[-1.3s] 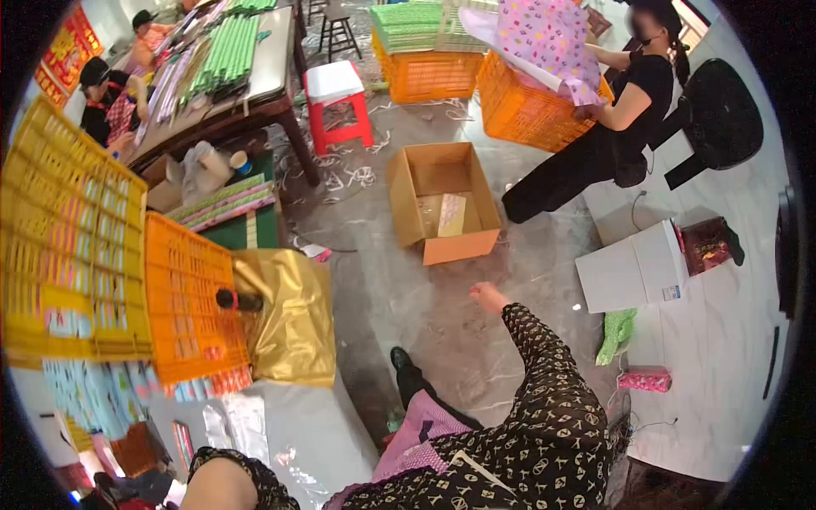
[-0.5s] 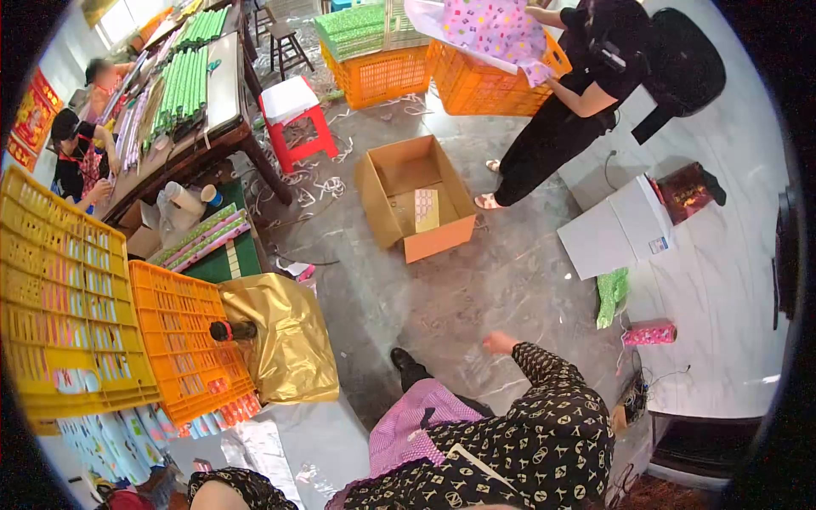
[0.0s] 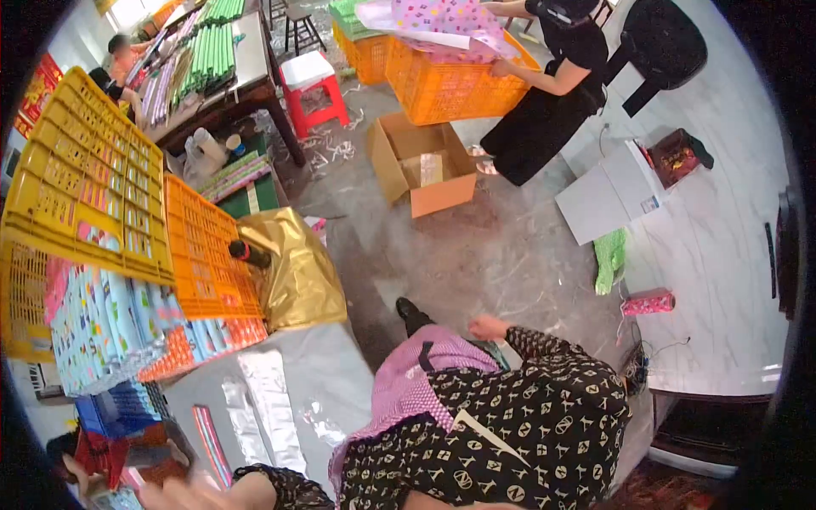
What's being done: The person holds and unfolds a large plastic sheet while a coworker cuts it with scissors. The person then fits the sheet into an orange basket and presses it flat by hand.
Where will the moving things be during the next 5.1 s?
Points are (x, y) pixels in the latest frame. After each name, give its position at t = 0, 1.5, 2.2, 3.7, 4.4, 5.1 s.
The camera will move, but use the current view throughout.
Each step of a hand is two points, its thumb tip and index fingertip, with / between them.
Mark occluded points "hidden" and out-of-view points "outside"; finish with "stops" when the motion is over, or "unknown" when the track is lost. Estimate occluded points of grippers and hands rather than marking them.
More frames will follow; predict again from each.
left hand: outside/(155, 502) outside outside/(243, 505) (299, 236)/(315, 232) (284, 213)/(298, 210) (271, 216)/(284, 215)

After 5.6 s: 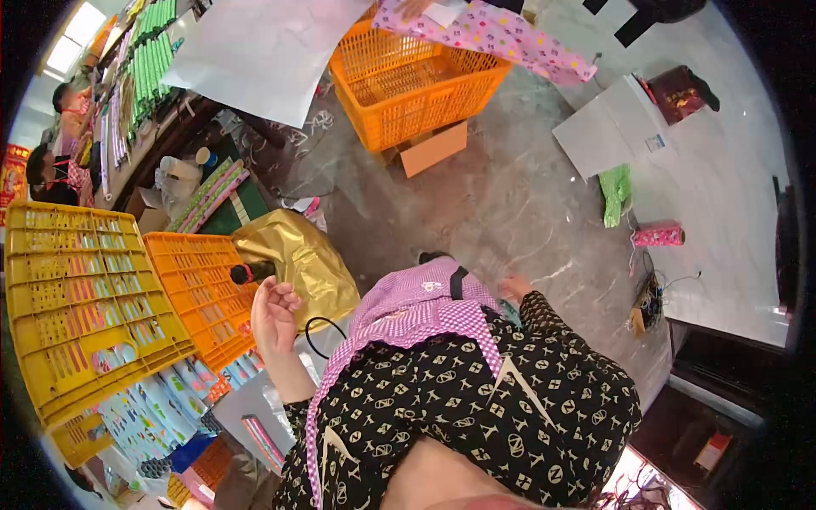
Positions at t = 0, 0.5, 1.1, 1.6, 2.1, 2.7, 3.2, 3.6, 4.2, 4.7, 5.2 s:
large pink patterned plastic sheet with white back: (300, 45) (300, 45) (300, 45) (300, 45) (300, 45) outside outside outside outside (401, 14) outside
left hand: (263, 288)/(272, 281) (325, 202)/(332, 203) (415, 95)/(417, 104) (330, 102)/(331, 116) (310, 81)/(311, 102) (381, 69)/(378, 86) (409, 13)/(416, 27) outside (332, 47)/(335, 44) (300, 44)/(304, 43) (346, 27)/(349, 30)
right hand: (499, 281)/(498, 281) (500, 224)/(500, 219) (538, 288)/(538, 292) (504, 203)/(499, 207) (466, 49)/(466, 63) (489, 59)/(482, 62) (499, 43)/(488, 47) (511, 36)/(499, 38) (466, 22)/(453, 24) (506, 56)/(487, 56) (384, 14)/(380, 13)

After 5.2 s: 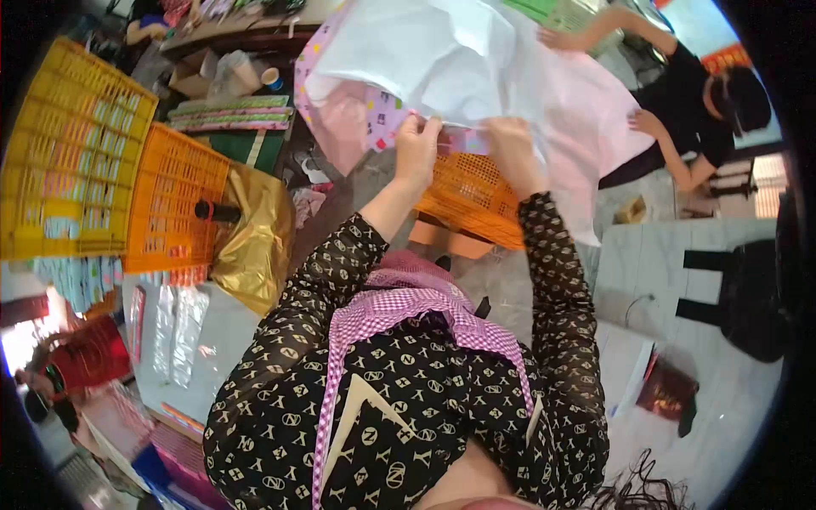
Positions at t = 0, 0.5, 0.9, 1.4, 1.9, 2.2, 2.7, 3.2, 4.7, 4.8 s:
large pink patterned plastic sheet with white back: (465, 76) (428, 53) (456, 44) (412, 47) (355, 79) (380, 131) (472, 184) (507, 237) (315, 318) (316, 324)
left hand: (433, 117)/(434, 122) (433, 127)/(398, 113) (433, 69)/(430, 51) (379, 110)/(380, 105) (306, 219)/(308, 207) (293, 276)/(293, 261) (277, 324)/(266, 327) (214, 327)/(214, 324) (300, 391)/(300, 386) (312, 396)/(312, 389)
right hand: (489, 134)/(487, 128) (545, 28)/(555, 29) (633, 43)/(634, 49) (648, 28)/(644, 23) (609, 74)/(606, 66) (566, 141)/(562, 133) (523, 196)/(518, 193) (538, 270)/(546, 250) (468, 298)/(443, 275) (472, 297)/(431, 280)

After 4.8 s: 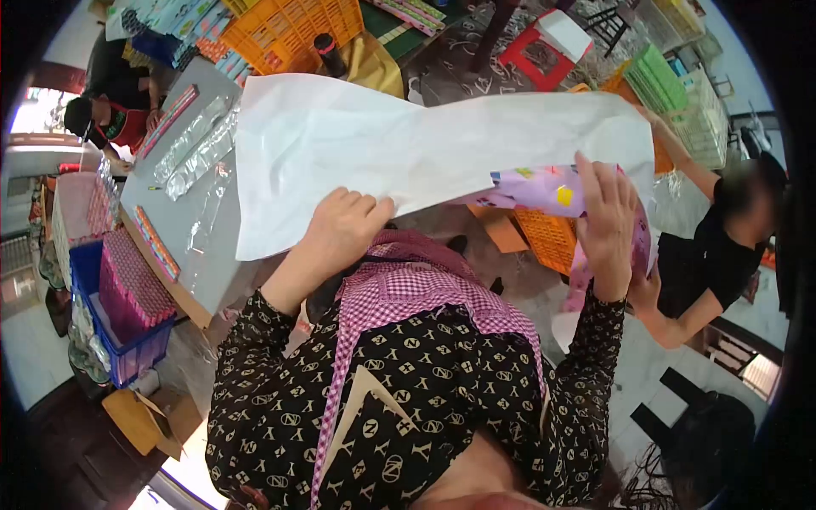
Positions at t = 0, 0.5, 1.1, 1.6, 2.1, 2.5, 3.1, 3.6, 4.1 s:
large pink patterned plastic sheet with white back: (433, 150) (372, 169) (466, 181) (639, 178) (599, 145) (600, 133) (601, 96) (619, 128) (657, 141)
left hand: (375, 217)/(384, 207) (324, 248)/(327, 238) (323, 233)/(327, 224) (342, 157)/(347, 155) (369, 175)/(377, 157) (335, 88)/(327, 72) (334, 38)/(325, 24) (330, 44)/(326, 37) (331, 39)/(319, 32)
right hand: (594, 204)/(591, 157) (620, 180)/(635, 155) (683, 208)/(695, 174) (689, 239)/(724, 226) (706, 210)/(737, 209) (671, 183)/(702, 175) (644, 144)/(672, 130) (602, 151)/(634, 155) (607, 126)/(618, 147)

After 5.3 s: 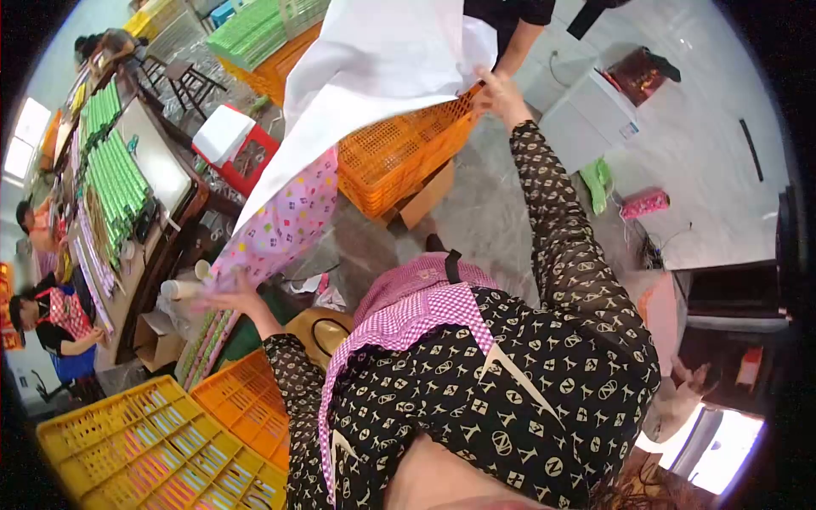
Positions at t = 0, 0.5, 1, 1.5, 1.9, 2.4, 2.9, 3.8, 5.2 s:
large pink patterned plastic sheet with white back: (351, 102) (380, 108) (400, 81) (373, 92) (362, 98) (382, 112) (334, 117) (348, 107) (354, 155)
left hand: (238, 264)/(198, 295) (208, 272)/(208, 274) (265, 255)/(259, 252) (264, 303)/(252, 293) (259, 270)/(234, 259) (289, 201)/(272, 164) (265, 207)/(273, 194) (229, 276)/(230, 256) (300, 155)/(304, 152)
right hand: (475, 66)/(483, 66) (448, 121)/(441, 122) (445, 145)/(433, 138) (403, 159)/(393, 149) (374, 189)/(371, 193) (365, 202)/(363, 206) (383, 173)/(365, 185) (419, 115)/(411, 119) (421, 160)/(418, 162)

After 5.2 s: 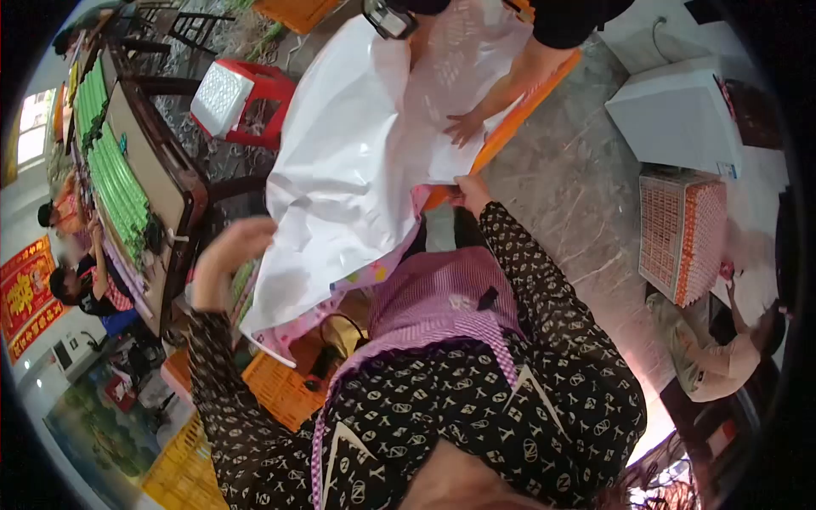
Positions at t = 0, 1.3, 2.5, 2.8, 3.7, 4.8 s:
large pink patterned plastic sheet with white back: (363, 166) (340, 179) (338, 172) (343, 162) (320, 161) (348, 171)
left hand: (271, 245)/(278, 231) (257, 122)/(256, 126) (238, 121)/(235, 125) (233, 118)/(230, 122) (232, 121)/(229, 124) (269, 134)/(263, 110)
right hand: (454, 178)/(450, 177) (454, 156)/(460, 154) (413, 171)/(413, 167) (424, 184)/(427, 180) (342, 91)/(343, 86) (427, 180)/(422, 173)

